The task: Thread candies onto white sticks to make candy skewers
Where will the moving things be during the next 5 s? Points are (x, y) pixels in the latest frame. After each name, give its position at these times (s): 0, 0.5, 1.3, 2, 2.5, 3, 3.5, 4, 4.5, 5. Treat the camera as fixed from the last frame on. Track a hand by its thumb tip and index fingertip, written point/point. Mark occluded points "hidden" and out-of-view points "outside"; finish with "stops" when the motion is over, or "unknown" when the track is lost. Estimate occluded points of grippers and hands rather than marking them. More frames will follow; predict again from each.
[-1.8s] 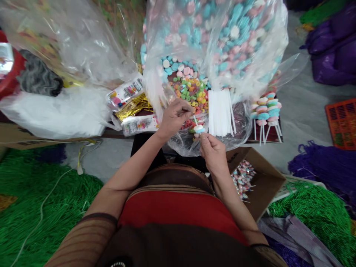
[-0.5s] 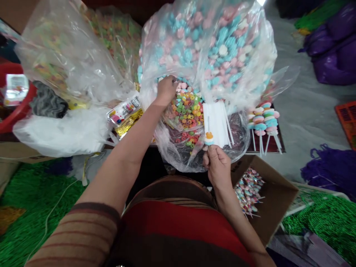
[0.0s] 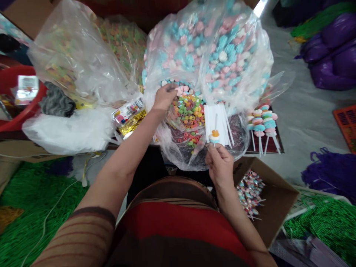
white stick with stacked candies: (215, 136) (210, 127) (207, 130) (195, 144) (194, 147) (196, 147) (212, 140) (211, 140) (204, 141) (199, 142)
orange gummy ring: (215, 133) (211, 122) (207, 125) (194, 140) (192, 143) (194, 143) (212, 138) (211, 139) (203, 140) (199, 142)
pink and white marshmallow: hidden (195, 136) (195, 138) (182, 126) (183, 127) (191, 135) (212, 133) (210, 133) (202, 135) (197, 136)
right hand: (209, 143)/(208, 150) (200, 133)/(201, 139) (196, 139)/(198, 141) (197, 152)/(189, 153) (196, 157)/(188, 156) (197, 156)/(192, 157) (209, 147)/(205, 151) (209, 147)/(205, 152) (203, 149)/(199, 154) (200, 152)/(196, 156)

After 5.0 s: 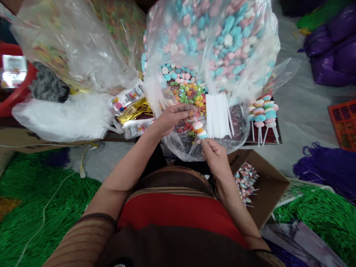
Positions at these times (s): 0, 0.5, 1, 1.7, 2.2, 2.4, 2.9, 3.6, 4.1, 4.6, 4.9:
white stick with stacked candies: (200, 131) (199, 132) (199, 131) (197, 132) (202, 133) (212, 130) (209, 130) (213, 127) (212, 128) (209, 130) (201, 130)
orange gummy ring: (200, 131) (198, 131) (199, 130) (197, 132) (202, 133) (212, 131) (209, 131) (213, 127) (213, 129) (209, 130) (201, 130)
pink and white marshmallow: (198, 125) (196, 127) (197, 125) (195, 126) (202, 128) (212, 125) (208, 125) (212, 122) (211, 123) (208, 124) (199, 126)
small orange gummy ring: (192, 112) (188, 112) (192, 116) (189, 113) (200, 123) (213, 120) (207, 120) (212, 117) (212, 118) (207, 120) (198, 122)
left hand: (193, 113)/(194, 110) (187, 112)/(190, 112) (195, 118)/(194, 117) (191, 112)/(188, 111) (194, 119)/(198, 119) (187, 110)/(191, 110) (189, 107)/(187, 108) (193, 129)/(192, 130) (190, 111)/(189, 114) (193, 108)/(190, 110) (194, 108)/(188, 111)
right hand: (201, 140)/(196, 145) (200, 141)/(195, 146) (199, 139)/(194, 144) (198, 141)/(193, 145) (201, 140)/(197, 144) (208, 138)/(203, 142) (206, 138)/(201, 143) (211, 135)/(205, 140) (211, 137)/(205, 141) (207, 138)/(201, 143) (201, 139)/(195, 145)

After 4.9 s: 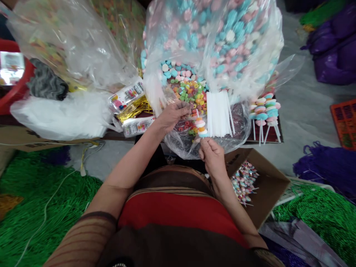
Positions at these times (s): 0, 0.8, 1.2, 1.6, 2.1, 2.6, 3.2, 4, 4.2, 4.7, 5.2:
white stick with stacked candies: (201, 129) (201, 130) (205, 132) (207, 130) (207, 128) (205, 127) (201, 129) (211, 110) (211, 111) (208, 114) (203, 131)
orange gummy ring: (201, 129) (202, 132) (206, 134) (207, 133) (205, 132) (204, 132) (201, 132) (210, 111) (211, 112) (208, 115) (204, 132)
pink and white marshmallow: (200, 125) (200, 127) (204, 129) (205, 128) (204, 127) (203, 127) (199, 127) (210, 106) (211, 106) (207, 108) (201, 126)
small orange gummy ring: (199, 120) (199, 123) (203, 125) (204, 124) (203, 123) (202, 122) (198, 122) (210, 99) (211, 100) (207, 102) (199, 121)
red gummy ring: (190, 109) (197, 118) (202, 121) (203, 121) (202, 120) (201, 119) (197, 119) (209, 96) (211, 96) (207, 99) (197, 119)
blue-topped marshmallow: hidden hidden hidden hidden hidden hidden (185, 84) (201, 121) (202, 124) (199, 122) (190, 113)
left hand: (195, 106)/(189, 109) (197, 118)/(194, 121) (206, 114)/(198, 121) (172, 74)/(177, 72) (173, 74)/(176, 74) (178, 80)/(182, 82) (181, 87)/(184, 83) (202, 125)/(204, 117) (201, 128)/(205, 117) (202, 127)/(203, 118) (195, 116)/(190, 113)
right hand: (201, 138)/(195, 143) (201, 139)/(194, 143) (201, 139)/(198, 142) (204, 139)/(201, 146) (202, 138)/(200, 146) (202, 138)/(198, 145) (199, 138)/(198, 148) (201, 122)/(200, 121) (202, 123)/(202, 127) (201, 126)/(197, 124) (206, 141)/(199, 145)

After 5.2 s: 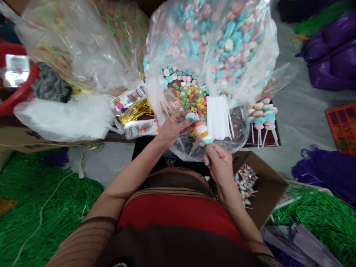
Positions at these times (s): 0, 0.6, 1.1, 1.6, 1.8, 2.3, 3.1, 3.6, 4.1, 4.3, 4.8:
white stick with stacked candies: (204, 133) (200, 136) (197, 132) (200, 133) (200, 132) (196, 131) (250, 112) stops
orange gummy ring: (205, 134) (201, 138) (197, 134) (199, 135) (198, 133) (195, 131) hidden hidden hidden hidden hidden
pink and white marshmallow: (201, 129) (197, 133) (194, 129) (196, 130) (195, 129) (192, 127) hidden hidden hidden hidden hidden
thin white stick: hidden hidden hidden hidden hidden hidden hidden (229, 127) (229, 115) (232, 110) (229, 110)
left hand: (195, 119)/(190, 116) (195, 123)/(192, 118) (190, 120)/(190, 118) (189, 122)/(192, 115) (188, 123)/(192, 118) (187, 120)/(188, 116) (188, 124)/(191, 119) (188, 125)/(193, 121) stops
right hand: (206, 143)/(199, 147) (204, 148)/(198, 150) (199, 143)/(190, 149) (200, 142)/(190, 148) (200, 140)/(191, 146) (203, 145)/(195, 146) (246, 127)/(250, 124) (233, 120)/(227, 119) (228, 118)/(228, 120) (233, 116)/(231, 118) (229, 119)/(226, 120)

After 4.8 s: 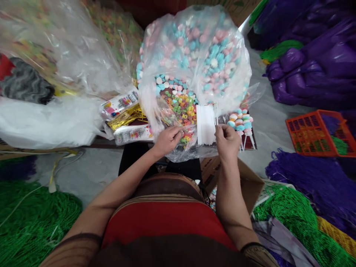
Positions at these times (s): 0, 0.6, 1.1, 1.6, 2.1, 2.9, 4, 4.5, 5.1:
thin white stick: (216, 119) (189, 139) (202, 145) (174, 141) (172, 145) (201, 149) (198, 147) (200, 146) (199, 127)
blue and pink marshmallow: hidden hidden hidden hidden hidden hidden hidden (166, 88) (187, 125)
left hand: (181, 133)/(186, 130) (190, 129)/(190, 130) (181, 124)/(180, 122) (190, 135)/(195, 139) (189, 146)/(192, 147) (171, 89)/(177, 89) (167, 91)/(169, 91) (168, 92)/(169, 92) (187, 123)/(182, 124)
right hand: (216, 126)/(213, 127) (192, 146)/(189, 148) (209, 143)/(203, 145) (185, 141)/(176, 138) (179, 145)/(174, 144) (198, 140)/(193, 138) (195, 139)/(191, 138) (199, 139)/(194, 136) (188, 124)/(187, 128)

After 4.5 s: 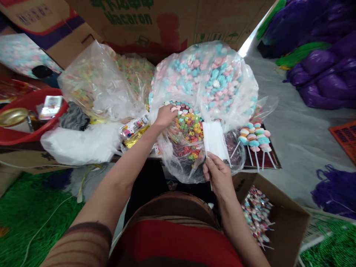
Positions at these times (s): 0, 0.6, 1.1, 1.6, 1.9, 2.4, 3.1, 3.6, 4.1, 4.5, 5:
thin white stick: (208, 165) (205, 145) (203, 144) (208, 145) (208, 146) (209, 151) (197, 160) (199, 165) (205, 161) (210, 160) (206, 158)
blue and pink marshmallow: (174, 109) (192, 143) (192, 146) (197, 146) (197, 145) (187, 139) (191, 143) (193, 147) (205, 159) (210, 158) (206, 156)
left hand: (176, 112)/(177, 113) (192, 141)/(188, 142) (191, 146)/(192, 147) (186, 133)/(191, 141) (196, 145)/(196, 140) (187, 138)/(187, 139) (192, 145)/(190, 141) (191, 150)/(194, 146) (194, 153)/(202, 151) (193, 132)/(193, 136) (193, 132)/(191, 132)
right hand: (205, 157)/(201, 153) (193, 143)/(194, 145) (191, 143)/(193, 143) (197, 144)/(200, 149) (196, 144)/(200, 148) (198, 152)/(196, 146) (192, 161)/(187, 161) (193, 168)/(191, 169) (202, 161)/(203, 173) (207, 161)/(201, 166) (202, 161)/(198, 166)

